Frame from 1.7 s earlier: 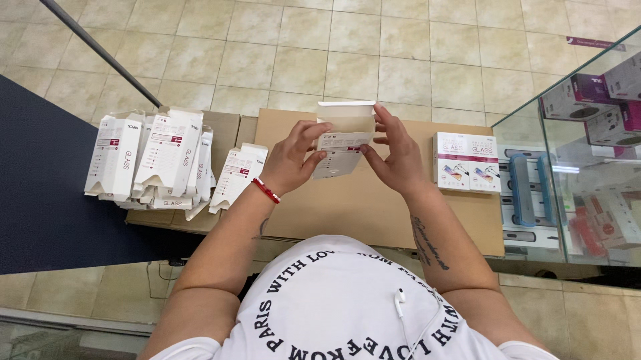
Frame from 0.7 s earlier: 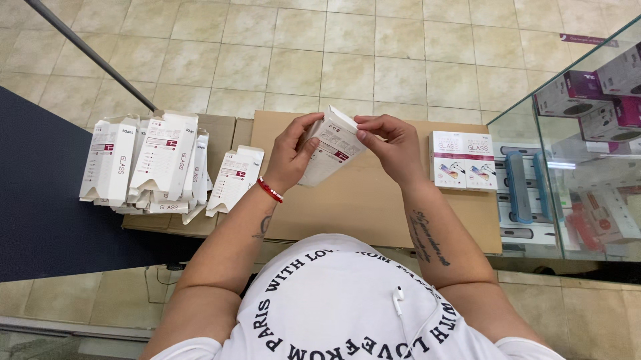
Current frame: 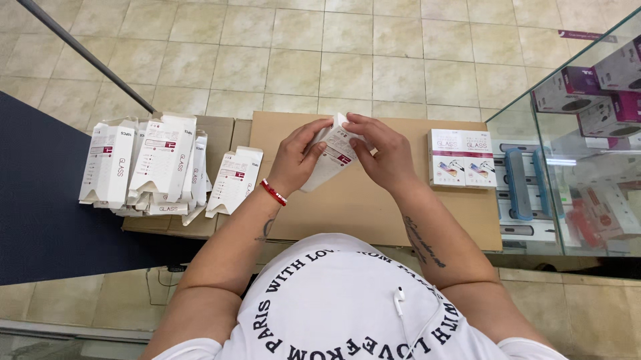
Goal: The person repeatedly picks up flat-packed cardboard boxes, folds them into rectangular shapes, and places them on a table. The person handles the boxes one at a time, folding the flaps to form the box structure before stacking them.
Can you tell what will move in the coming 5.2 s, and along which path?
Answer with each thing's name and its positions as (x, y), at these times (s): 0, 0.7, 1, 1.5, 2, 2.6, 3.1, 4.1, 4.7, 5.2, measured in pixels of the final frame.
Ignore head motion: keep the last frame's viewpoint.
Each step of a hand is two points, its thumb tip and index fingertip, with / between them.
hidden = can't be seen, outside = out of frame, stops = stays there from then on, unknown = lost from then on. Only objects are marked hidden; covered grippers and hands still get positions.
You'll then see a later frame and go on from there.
white and magenta screen protector box: (330, 153) (330, 108) (341, 125) (340, 148) (332, 152) (333, 154) (335, 154) (337, 156) (346, 152) (352, 146)
left hand: (322, 141)/(330, 122) (322, 143)/(287, 96) (326, 155)/(305, 99) (329, 135)/(327, 104) (324, 134)/(311, 105) (327, 137)/(325, 105) (333, 141)/(343, 116) (331, 138)/(340, 119) (333, 144)/(339, 128) (337, 126)/(333, 99)
right hand: (355, 138)/(344, 129) (336, 162)/(338, 164) (363, 132)/(389, 84) (357, 146)/(368, 113) (362, 121)/(357, 114) (364, 129)/(354, 123) (360, 130)/(352, 123) (360, 136)/(359, 132) (359, 158)/(366, 117) (369, 155)/(382, 117)

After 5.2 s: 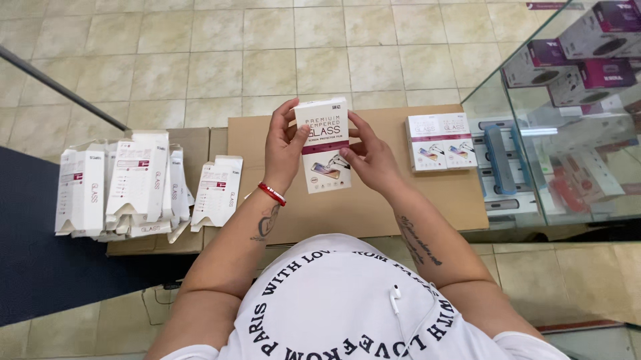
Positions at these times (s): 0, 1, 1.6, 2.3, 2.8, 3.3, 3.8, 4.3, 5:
white and magenta screen protector box: (324, 145) (390, 147) (393, 143) stops
white and magenta screen protector box: (216, 192) (216, 192) (216, 192) (216, 192) (213, 186) (217, 187) (228, 169) (268, 147) (294, 145)
left hand: (306, 127)/(298, 101) (387, 157)/(374, 152) (388, 150)/(377, 144) (346, 176)/(344, 158) (229, 210)/(210, 191) (230, 201)/(203, 173) (233, 192)/(199, 154) (265, 158)/(230, 123) (276, 144)/(259, 111)
right hand: (342, 153)/(350, 113) (432, 171)/(434, 151) (432, 172)/(431, 150) (380, 172)/(372, 163) (274, 196)/(276, 196) (265, 201)/(264, 198) (266, 185)/(261, 169) (283, 154)/(283, 139) (327, 118)/(324, 110)

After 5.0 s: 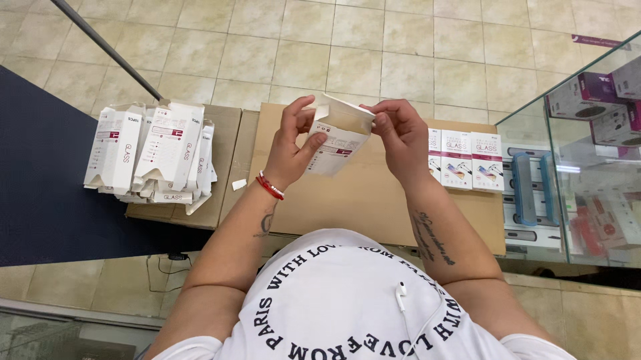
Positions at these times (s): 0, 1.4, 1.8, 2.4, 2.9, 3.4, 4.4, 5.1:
white and magenta screen protector box: (338, 138) (338, 144) (337, 135) (339, 102) (344, 132) (336, 143) (347, 134) (440, 153)
left hand: (323, 134)/(313, 99) (332, 133)/(344, 112) (323, 125)/(327, 104) (316, 129)/(293, 87) (332, 151)/(322, 88) (329, 104)/(329, 97) (339, 105)/(334, 83) (409, 146)/(384, 120)
right hand: (382, 116)/(379, 108) (356, 132)/(356, 126) (358, 133)/(361, 117) (349, 146)/(356, 116) (373, 115)/(377, 80) (359, 117)/(362, 104) (365, 113)/(372, 90) (427, 196)/(450, 169)

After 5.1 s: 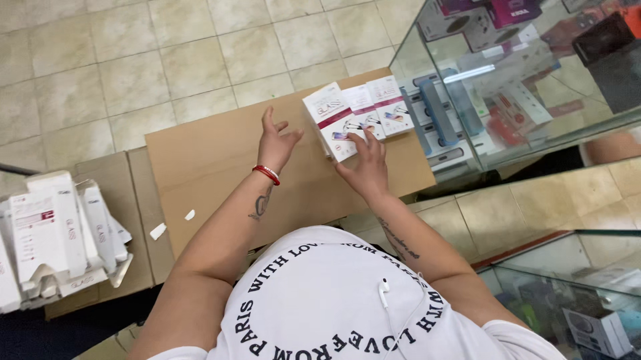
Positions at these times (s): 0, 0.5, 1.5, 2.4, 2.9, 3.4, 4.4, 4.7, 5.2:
white and magenta screen protector box: (335, 121) (396, 103) stops
white and magenta screen protector box: (47, 232) (47, 232) (47, 232) (47, 232) (47, 232) (42, 220) (47, 214) (70, 186) (167, 167)
left hand: (300, 127)/(268, 110) (334, 163)/(339, 144) (335, 169)/(339, 145) (234, 215)/(236, 212) (99, 272)/(98, 262) (70, 232)/(19, 229) (68, 239)/outside (86, 229)/(9, 200) (142, 185)/(103, 143)
right hand: (336, 169)/(347, 135) (390, 137)/(406, 114) (386, 134)/(402, 111) (262, 138)/(270, 155) (125, 209)/(115, 208) (92, 239)/(88, 211) (85, 237)/(76, 208) (89, 203)/(103, 190) (188, 170)/(196, 150)

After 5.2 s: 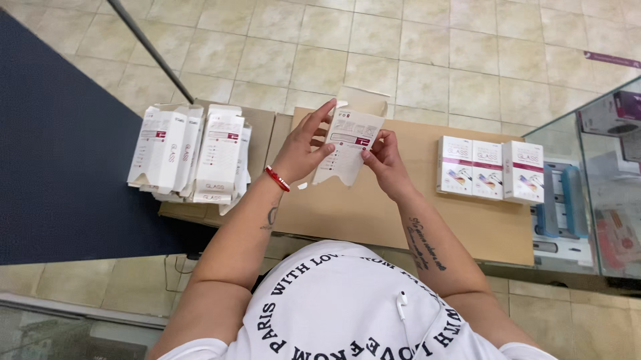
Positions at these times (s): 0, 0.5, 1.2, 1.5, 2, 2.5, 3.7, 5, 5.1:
white and magenta screen protector box: (349, 140) (398, 154) (413, 149) (412, 153) (419, 146) (424, 128) (414, 150) (404, 144) (403, 145)
left hand: (330, 145)/(334, 101) (386, 140)/(395, 123) (400, 138)/(398, 111) (402, 140)/(403, 110) (411, 142)/(418, 121) (417, 131)/(403, 121) (417, 141)/(428, 114) (406, 142)/(405, 110) (406, 145)/(405, 113)
right hand: (362, 149)/(372, 137) (421, 152)/(427, 135) (449, 126)/(445, 122) (450, 125)/(444, 118) (444, 131)/(446, 123) (412, 154)/(442, 111) (407, 175)/(419, 143) (400, 176)/(415, 141) (400, 175)/(415, 142)

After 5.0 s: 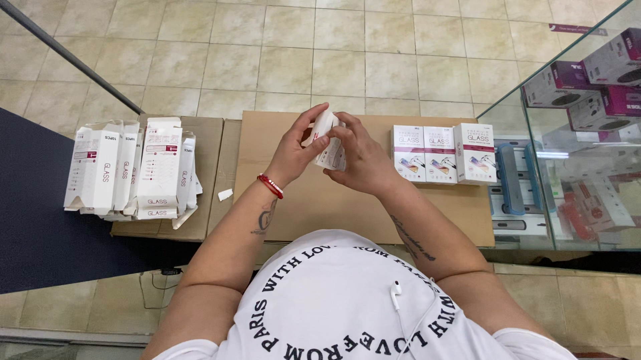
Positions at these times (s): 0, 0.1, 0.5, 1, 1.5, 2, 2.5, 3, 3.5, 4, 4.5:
white and magenta screen protector box: (327, 140) (328, 141) (328, 141) (331, 110) (340, 123) (336, 132) (343, 128) (344, 135) (339, 138) (339, 127) (345, 125)
left hand: (326, 138)/(324, 105) (328, 140)/(324, 108) (317, 132)/(322, 106) (303, 132)/(287, 104) (305, 138)/(309, 136) (305, 140)/(314, 149) (295, 121)/(302, 119) (333, 151)/(334, 119) (323, 137)/(326, 119) (324, 132)/(319, 110) (334, 134)/(321, 115)
right hand: (328, 173)/(331, 136) (329, 171)/(331, 137) (331, 172)/(326, 135) (346, 140)/(365, 93) (378, 105)/(390, 86) (369, 105)/(372, 105) (383, 96)/(379, 110) (367, 108)/(364, 122) (381, 107)/(377, 103) (367, 117)/(376, 91) (360, 150)/(372, 121)

